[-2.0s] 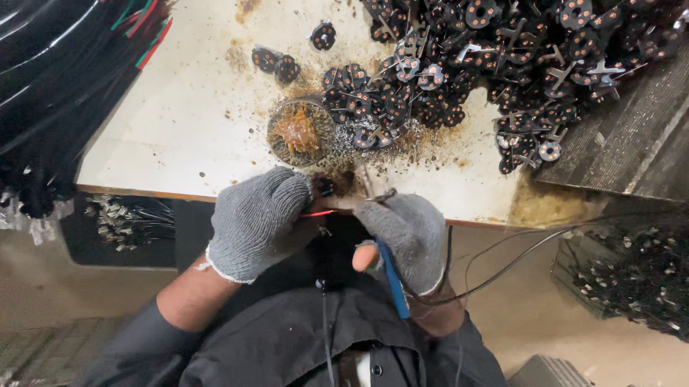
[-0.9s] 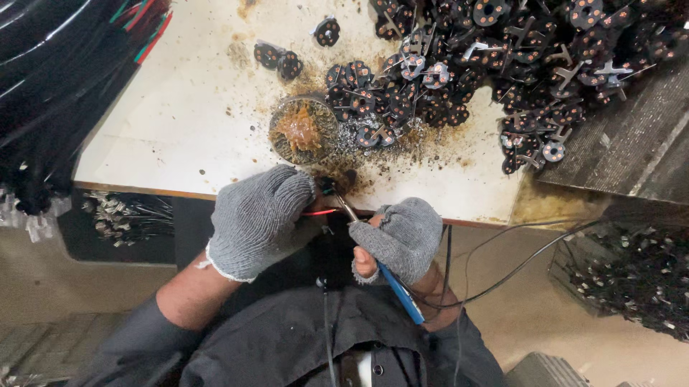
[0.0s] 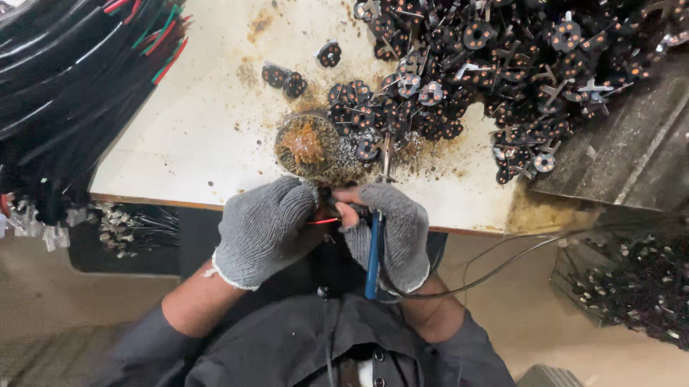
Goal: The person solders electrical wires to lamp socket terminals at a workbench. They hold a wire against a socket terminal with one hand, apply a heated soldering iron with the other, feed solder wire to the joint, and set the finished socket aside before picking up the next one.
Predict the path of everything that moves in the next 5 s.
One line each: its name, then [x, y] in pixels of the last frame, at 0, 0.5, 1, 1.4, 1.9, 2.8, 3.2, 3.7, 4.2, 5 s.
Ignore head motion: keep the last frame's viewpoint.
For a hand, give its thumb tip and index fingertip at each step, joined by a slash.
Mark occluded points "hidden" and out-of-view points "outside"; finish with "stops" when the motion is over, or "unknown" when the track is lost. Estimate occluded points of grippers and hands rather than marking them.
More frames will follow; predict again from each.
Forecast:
blue-handled soldering iron: [378, 220] [388, 225] [393, 217] [391, 212] [390, 220] [387, 199] [387, 206] [387, 204] [413, 217] [412, 227]
black cable with red and green wires: [313, 223] [313, 223] [310, 224] [321, 221] [320, 209] [322, 194] [320, 198] [321, 200] [247, 147] [255, 143]
round black lamp socket: [324, 196] [329, 195] [337, 202] [340, 188] [336, 180] [335, 172] [331, 172] [330, 174] [266, 112] [272, 109]
left hand: [324, 227]/[308, 209] [321, 225]/[309, 206] [324, 242]/[318, 214] [318, 236]/[311, 223] [324, 228]/[316, 219] [327, 216]/[315, 207] [326, 216]/[315, 209] [327, 219]/[316, 211] [273, 163]/[253, 163] [282, 153]/[265, 151]
right hand: [342, 205]/[343, 194] [328, 217]/[358, 206] [337, 225]/[386, 200] [342, 227]/[364, 200] [341, 225]/[386, 203] [346, 208]/[380, 180] [348, 213]/[381, 188] [344, 209]/[359, 191] [365, 209]/[411, 199] [363, 210]/[400, 202]

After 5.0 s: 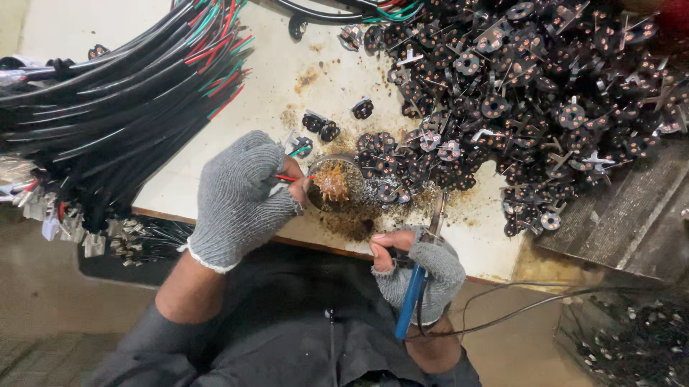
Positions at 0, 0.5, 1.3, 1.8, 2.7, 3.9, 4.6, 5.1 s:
blue-handled soldering iron: [420, 269] [418, 269] [398, 277] [379, 267] [382, 302] [377, 308] [380, 310] [380, 304]
black cable with red and green wires: [282, 174] [282, 170] [336, 265] [329, 230] [333, 234] stops
round black lamp socket: [301, 146] [302, 143] [357, 253] [341, 234] stops
left hand: [305, 186]/[290, 183] [307, 181]/[290, 176] [341, 311]/[326, 290] [320, 257]/[317, 238] [334, 243]/[316, 242] [333, 253]/[319, 243] [336, 244]/[318, 244] [337, 243]/[317, 244]
right hand: [374, 246]/[411, 244] [374, 242]/[405, 242] [348, 259]/[360, 242] [346, 247]/[352, 233] [351, 308]/[366, 267] [355, 297]/[358, 281] [355, 300]/[353, 282] [358, 290]/[359, 276]

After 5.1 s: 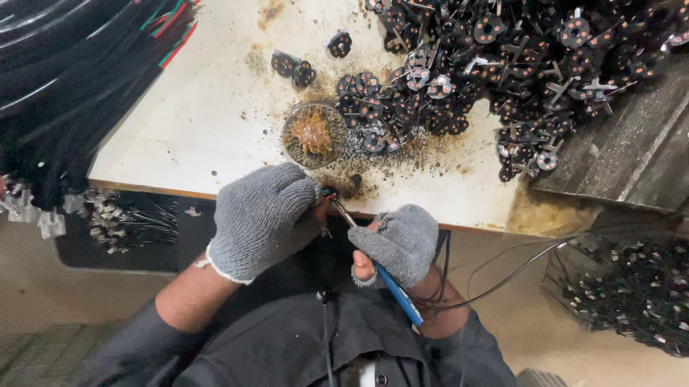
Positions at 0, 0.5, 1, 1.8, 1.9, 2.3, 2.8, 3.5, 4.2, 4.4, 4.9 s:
blue-handled soldering iron: [376, 263] [381, 267] [385, 267] [386, 266] [383, 265] [399, 253] [375, 224] [375, 219] [383, 229] [376, 217] [397, 213]
black cable with red and green wires: [324, 195] [325, 195] [324, 196] [324, 197] [324, 197] [325, 195] [323, 196] [323, 189] [326, 193] [325, 191] [273, 210]
left hand: [326, 205]/[305, 207] [325, 204]/[305, 208] [326, 204]/[304, 209] [325, 212]/[306, 210] [324, 211]/[307, 209] [324, 210]/[307, 209] [326, 211]/[306, 207] [323, 203]/[310, 199] [321, 199]/[305, 200] [320, 204]/[306, 201] [248, 231]/[247, 214]
right hand: [352, 252]/[351, 238] [358, 255]/[358, 239] [362, 257]/[362, 239] [360, 259]/[363, 238] [359, 257]/[363, 236] [363, 250]/[373, 227] [341, 206]/[342, 199] [338, 197]/[343, 191] [342, 206]/[346, 199] [336, 201]/[346, 195] [349, 196]/[374, 191]

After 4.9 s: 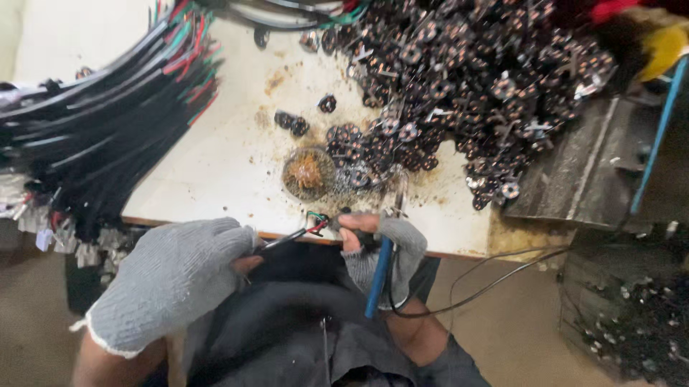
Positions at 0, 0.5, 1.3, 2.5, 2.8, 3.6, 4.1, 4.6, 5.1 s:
blue-handled soldering iron: [386, 243] [395, 239] [400, 232] [376, 247] [378, 250] [387, 260] [410, 255] [408, 268] [405, 257]
black cable with red and green wires: [274, 243] [340, 266] hidden hidden hidden hidden hidden hidden hidden
black cable with red and green wires: hidden hidden hidden hidden hidden [123, 200] [314, 256] [334, 264] [311, 264]
left hand: [252, 262]/[252, 247] [319, 292]/[339, 253] outside/[274, 353] [335, 292]/[331, 287] [156, 193]/[140, 178] [154, 216]/[137, 200] [297, 268]/[297, 251] [324, 263]/[315, 265] [323, 295]/[322, 256]
right hand: [343, 229]/[365, 223] [353, 229]/[379, 219] [374, 201]/[385, 204] [355, 244]/[353, 225] [349, 225]/[359, 233] [341, 241]/[358, 231] [358, 259]/[383, 246] [352, 266]/[358, 257] [350, 261]/[370, 246]

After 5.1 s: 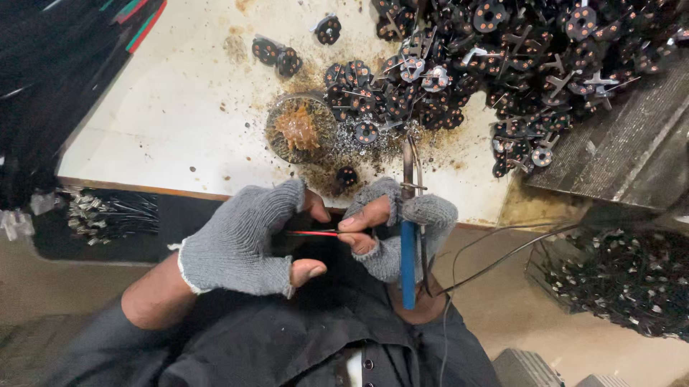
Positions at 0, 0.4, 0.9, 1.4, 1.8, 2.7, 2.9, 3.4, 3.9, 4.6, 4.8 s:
blue-handled soldering iron: [408, 226] [412, 219] [406, 216] [403, 219] [381, 216] [385, 243] [385, 262] [376, 268] [374, 263] [374, 267] [375, 269]
round black lamp socket: [347, 176] [347, 176] [347, 176] [347, 176] [345, 179] [329, 191] stops
black cable with red and green wires: [301, 232] [318, 225] [314, 226] [230, 162] [237, 152] [307, 205] [311, 205] stops
left hand: [316, 270]/[315, 224] [326, 238]/[314, 223] [318, 234]/[301, 225] [265, 165]/[246, 163] [277, 156]/[254, 151] [315, 222]/[303, 200] [315, 219]/[302, 200] [314, 221]/[305, 200] [318, 222]/[308, 194] [318, 218]/[305, 201] [319, 221]/[310, 197]
right hand: [346, 229]/[368, 212] [346, 223]/[362, 215] [344, 236]/[400, 191] [362, 196]/[389, 197] [350, 193]/[360, 196] [354, 267]/[369, 210] [351, 260]/[362, 225] [344, 240]/[356, 259] [350, 254]/[351, 238] [354, 254]/[349, 242] [350, 248]/[363, 257]

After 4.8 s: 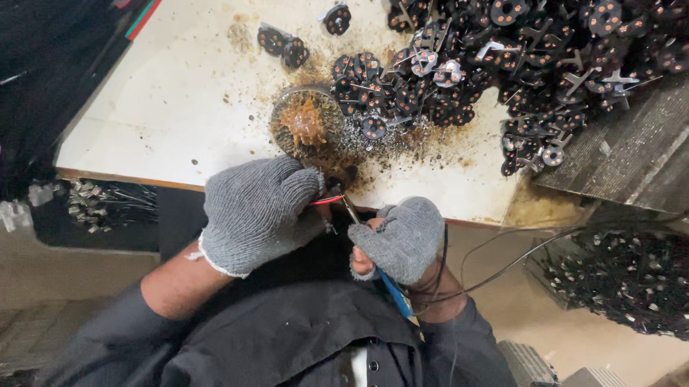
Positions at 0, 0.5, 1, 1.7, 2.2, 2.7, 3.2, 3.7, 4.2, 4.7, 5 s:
blue-handled soldering iron: [377, 263] [399, 241] [390, 215] [398, 211] [406, 224] [400, 241] [394, 231] [396, 230] [395, 237] [363, 224] [366, 224]
round black lamp socket: [334, 186] [334, 186] [335, 190] [337, 186] [337, 190] [309, 169] [251, 69] [248, 68] [337, 199] [321, 186] [320, 179]
black cable with red and green wires: [319, 201] [319, 200] [320, 202] [322, 207] [326, 214] [302, 209] [247, 134] [247, 135] [303, 230] [307, 185] [305, 181]
left hand: [322, 216]/[314, 192] [321, 218]/[312, 191] [320, 214]/[307, 195] [324, 226]/[317, 198] [311, 231]/[312, 216] [327, 238]/[311, 233] [276, 147]/[259, 145] [283, 136]/[260, 143] [319, 267]/[301, 254] [311, 212]/[304, 199] [304, 206]/[296, 190]
right hand: [351, 242]/[365, 251] [367, 239]/[380, 217] [344, 199]/[359, 190] [340, 208]/[385, 193] [342, 221]/[382, 204] [339, 230]/[347, 223] [349, 196]/[368, 200] [352, 195]/[358, 190] [331, 223]/[352, 195] [330, 192]/[332, 193] [323, 204]/[339, 185]

